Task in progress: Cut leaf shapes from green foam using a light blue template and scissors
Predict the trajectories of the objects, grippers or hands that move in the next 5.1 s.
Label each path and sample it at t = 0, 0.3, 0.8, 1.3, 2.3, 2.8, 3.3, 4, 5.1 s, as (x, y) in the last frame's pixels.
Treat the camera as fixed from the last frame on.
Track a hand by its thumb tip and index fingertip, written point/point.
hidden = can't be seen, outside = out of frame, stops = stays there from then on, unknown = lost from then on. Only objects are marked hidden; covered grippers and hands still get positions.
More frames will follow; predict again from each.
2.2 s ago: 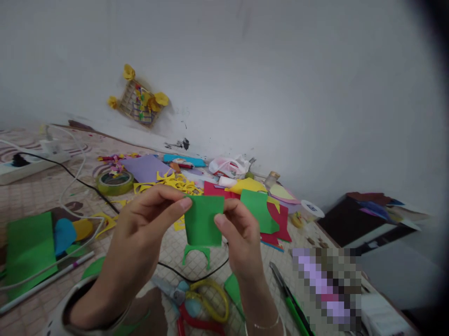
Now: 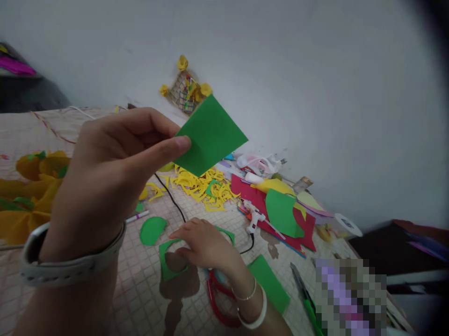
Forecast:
folded green foam piece: (209, 136) hidden hidden hidden (228, 203) (234, 214) (255, 223) (259, 227) (261, 227)
light blue leaf template: (220, 277) (220, 277) hidden hidden (256, 225) (259, 206) (266, 211) (273, 217) (275, 217)
right hand: (177, 249)/(171, 238) (224, 216)/(218, 208) (213, 267)/(213, 260) (213, 274)/(215, 267) (253, 210)/(252, 212) (250, 204)/(262, 181) (263, 203)/(269, 210) (265, 208)/(278, 215) (267, 208)/(280, 216)

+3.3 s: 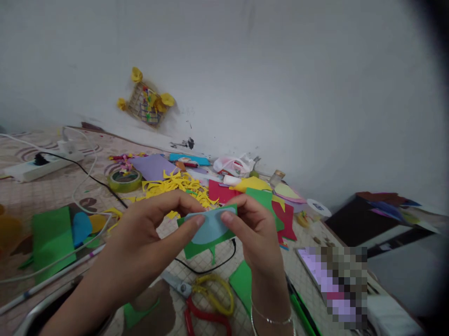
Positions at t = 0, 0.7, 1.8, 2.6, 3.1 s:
folded green foam piece: (207, 240) (207, 245) (208, 244) (222, 223) (218, 211)
light blue leaf template: (209, 226) (209, 235) (210, 235) (215, 220) (213, 219)
left hand: (203, 218)/(203, 223) (205, 223)/(208, 226) (203, 223)/(204, 227) (206, 215)/(202, 228) (220, 223)/(216, 226)
right hand: (216, 214)/(225, 219) (217, 220)/(228, 225) (218, 220)/(230, 226) (205, 235)/(213, 218) (220, 218)/(227, 221)

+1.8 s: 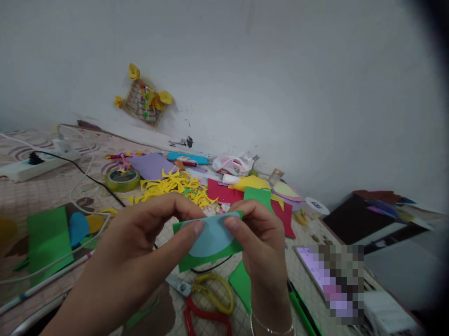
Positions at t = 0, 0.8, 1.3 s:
folded green foam piece: (208, 245) (222, 223) (218, 210)
light blue leaf template: (210, 235) (215, 220) (212, 218)
left hand: (203, 223)/(204, 227) (206, 214)/(202, 227) (220, 223)/(216, 225)
right hand: (218, 220)/(231, 226) (205, 235)/(213, 217) (220, 217)/(227, 220)

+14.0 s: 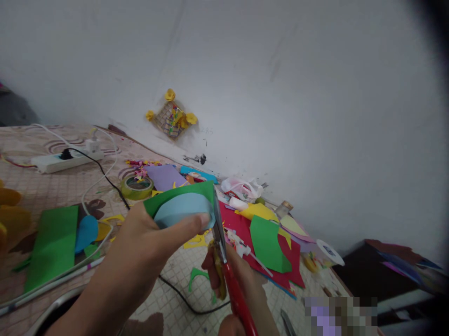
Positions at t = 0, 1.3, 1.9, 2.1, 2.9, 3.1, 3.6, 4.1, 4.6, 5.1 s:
folded green foam piece: (181, 201) (180, 201) (230, 251) (230, 250) (171, 195) (153, 177) (188, 200) stops
light blue leaf template: (183, 209) (183, 209) (225, 256) (225, 255) (167, 201) (149, 184) (186, 210) stops
scissors with red and yellow handles: (223, 259) hidden (292, 251) (287, 248) (197, 265) (195, 265) (219, 258) stops
left hand: (195, 219)/(187, 225) (206, 215)/(189, 227) unknown

